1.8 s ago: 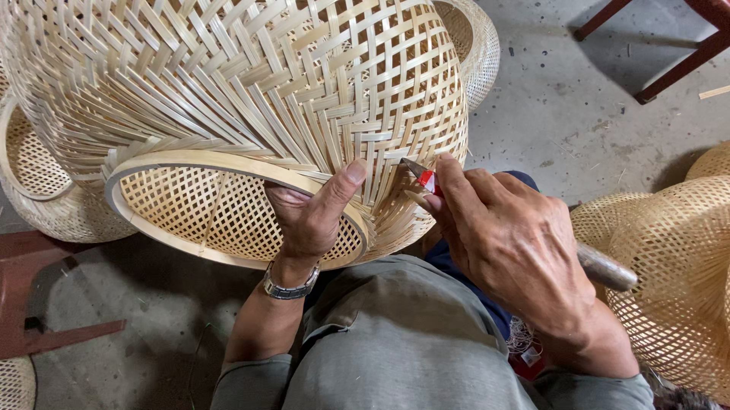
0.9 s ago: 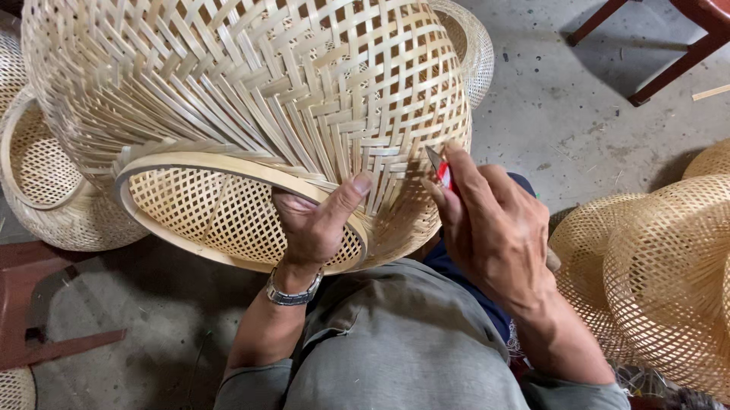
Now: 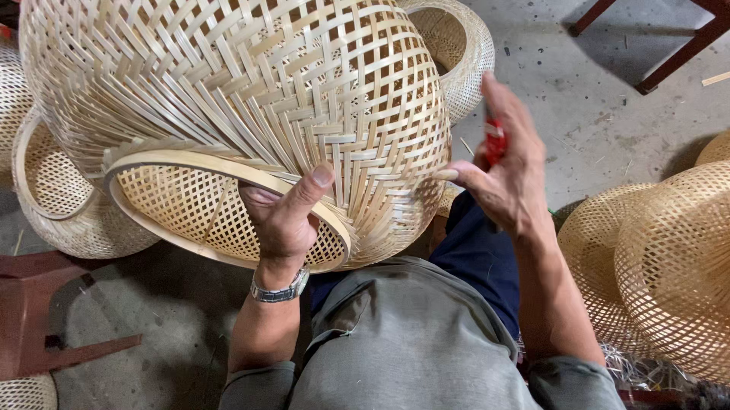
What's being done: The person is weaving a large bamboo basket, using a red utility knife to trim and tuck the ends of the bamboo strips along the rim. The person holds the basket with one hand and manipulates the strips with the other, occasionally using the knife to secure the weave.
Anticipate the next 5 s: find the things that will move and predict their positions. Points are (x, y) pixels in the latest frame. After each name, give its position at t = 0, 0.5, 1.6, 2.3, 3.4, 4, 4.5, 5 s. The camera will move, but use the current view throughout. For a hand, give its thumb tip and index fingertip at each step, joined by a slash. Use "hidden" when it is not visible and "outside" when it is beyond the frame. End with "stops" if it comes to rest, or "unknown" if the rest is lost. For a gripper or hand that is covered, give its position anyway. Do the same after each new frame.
red knife with long handle: (494, 142) (468, 160) (469, 164) (471, 166) (471, 166) (466, 209) (458, 208) (479, 213)
left hand: (323, 174)/(316, 161) (272, 220)/(300, 168) (333, 228)/(319, 220) (345, 225)/(343, 223) (348, 234)/(346, 233) (345, 231)/(361, 204) (354, 229)/(369, 193) (359, 235)/(373, 201)
right hand: (435, 173)/(489, 70) (418, 195)/(443, 106) (420, 196)/(441, 109) (423, 197)/(442, 112) (425, 198)/(444, 111) (450, 216)/(436, 202) (456, 222)/(453, 176) (439, 208)/(449, 168)

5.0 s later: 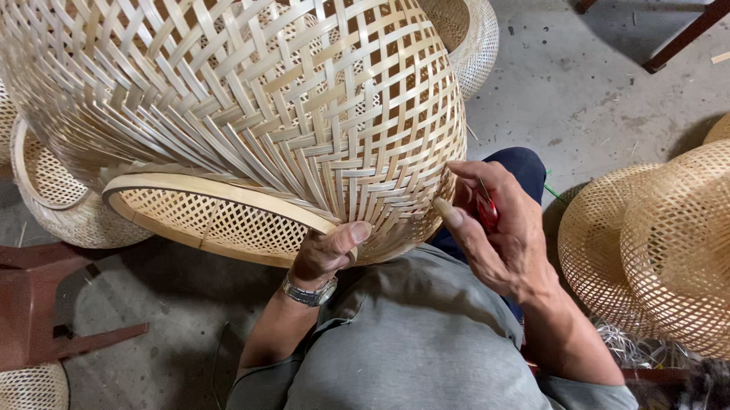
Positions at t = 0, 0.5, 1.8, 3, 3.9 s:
large woven bamboo basket: (234, 112) (227, 113) (247, 107) (268, 103) (259, 101)
red knife with long handle: (487, 210) (480, 204) (470, 198) (480, 207) (477, 204)
left hand: (362, 232)/(375, 196) (363, 232)/(372, 205) (379, 235)/(389, 199) (385, 242)/(395, 195) (374, 235)/(383, 189)
right hand: (445, 205)/(455, 162) (429, 206)/(451, 160) (463, 206)/(477, 232) (476, 210)/(450, 218) (470, 213)/(477, 240)

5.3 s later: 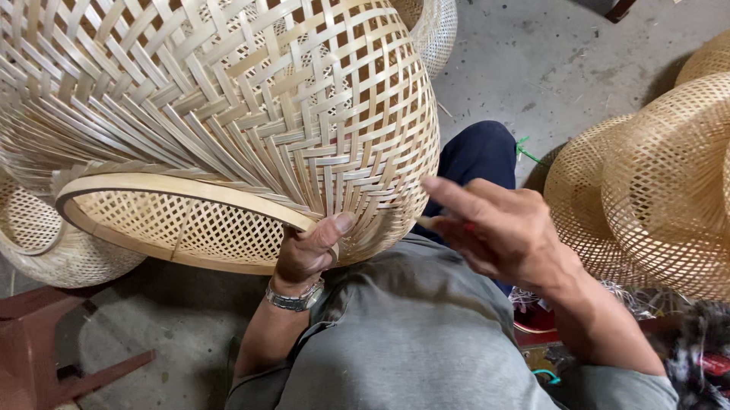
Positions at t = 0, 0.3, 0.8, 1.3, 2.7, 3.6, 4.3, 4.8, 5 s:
large woven bamboo basket: (208, 112) (212, 109) (225, 110) stops
red knife with long handle: (471, 228) (464, 205) (451, 209) (452, 206) (437, 197) (437, 192) (452, 195) (432, 182) (431, 183)
left hand: (345, 222)/(353, 189) (348, 222)/(355, 189) (346, 226)/(341, 199) (339, 229)/(342, 186) (354, 218)/(367, 177) (358, 225)/(374, 198) (350, 224)/(363, 197) (352, 226)/(362, 183) (352, 227)/(355, 181)
right hand: (431, 227)/(430, 176) (429, 208)/(403, 190) (447, 187)/(400, 197) (435, 192)/(393, 197) (436, 217)/(446, 169) (442, 213)/(449, 159) (434, 220)/(454, 150) (432, 201)/(449, 157) (432, 204)/(447, 156)

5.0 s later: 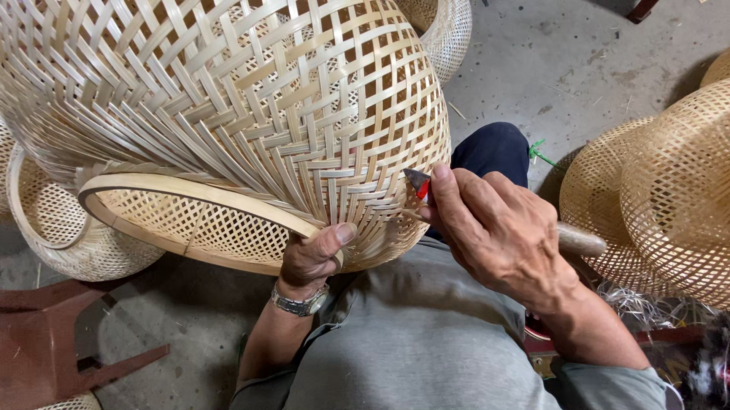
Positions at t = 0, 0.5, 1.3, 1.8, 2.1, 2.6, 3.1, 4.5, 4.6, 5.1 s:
red knife with long handle: (423, 188) (421, 187) (426, 183) (424, 187) (431, 186) (436, 185) (442, 196) (446, 202) (448, 207) (433, 199)
left hand: (348, 228)/(353, 184) (348, 229)/(351, 183) (354, 227)/(366, 181) (354, 227)/(362, 181) (356, 227)/(359, 180) (355, 226)/(363, 181) (358, 230)/(370, 190) (370, 239)/(374, 215) (374, 244)/(376, 237) (376, 232)/(385, 204)
right hand: (425, 208)/(438, 162) (428, 203)/(439, 157) (432, 199)/(445, 156) (435, 211)/(440, 163) (442, 214)/(442, 163) (448, 210)/(441, 161) (452, 222)/(455, 181) (434, 211)/(448, 171) (438, 215)/(449, 184) (452, 229)/(443, 186)

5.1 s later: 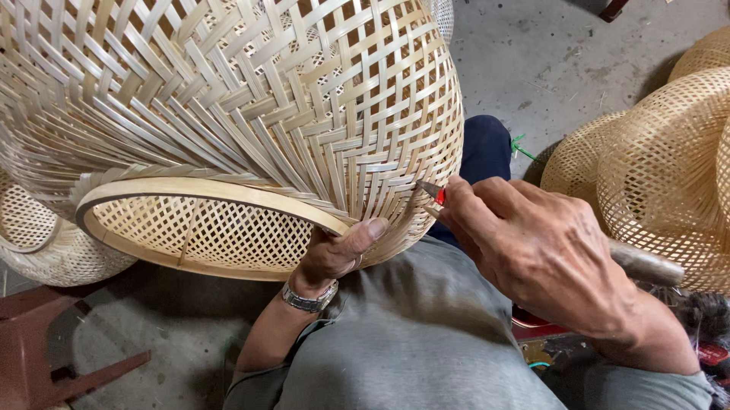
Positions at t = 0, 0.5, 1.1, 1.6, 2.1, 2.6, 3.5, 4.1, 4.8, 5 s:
large woven bamboo basket: (226, 116) (229, 112) (229, 116) (229, 117) (223, 114) (230, 114) (244, 121) (278, 126) stops
red knife with long handle: (441, 196) (446, 191) (451, 225) (425, 221) (518, 197) (470, 207) (475, 208) (485, 204) (449, 195) (443, 203)
left hand: (379, 230)/(388, 202) (381, 234)/(389, 236) (387, 239)/(395, 230) (375, 243)/(385, 227) (361, 227)/(368, 203) (357, 224)/(368, 187) (365, 259)/(368, 230) (361, 207)/(362, 196) (375, 221)/(377, 192) (374, 222)/(378, 203)
right hand: (461, 225)/(451, 182) (458, 217)/(458, 181) (445, 214)/(436, 176) (434, 196)/(426, 170) (466, 163)/(482, 147) (437, 190)/(438, 163) (439, 177)/(447, 156) (450, 171)/(456, 152) (461, 174)/(449, 144) (449, 172)/(441, 146)

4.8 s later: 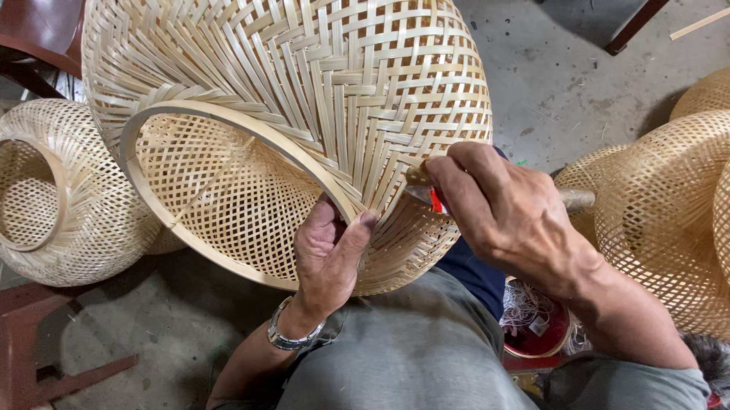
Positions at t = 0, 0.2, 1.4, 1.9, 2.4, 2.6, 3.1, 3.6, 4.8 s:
large woven bamboo basket: (287, 128) (284, 128) (256, 130) (262, 129) (252, 129) (250, 128) (239, 127) (249, 128) (254, 131)
red knife with long handle: (437, 202) (431, 208) (494, 210) (458, 213) (463, 187) (452, 186) (446, 180) (462, 193) (431, 171)
left hand: (366, 223)/(370, 196) (365, 224)/(370, 207) (345, 227)/(347, 217) (347, 226)/(349, 209) (349, 222)/(350, 211) (352, 223)/(354, 217) (354, 224)/(355, 212) (362, 225)/(365, 215) (367, 223)/(371, 219)
right hand: (449, 183)/(439, 154) (438, 181)/(431, 155) (452, 183)/(459, 160) (445, 193)/(441, 161) (465, 209)/(475, 187) (457, 206)/(471, 189) (452, 198)/(474, 183) (453, 200)/(464, 183) (450, 182)/(463, 162)

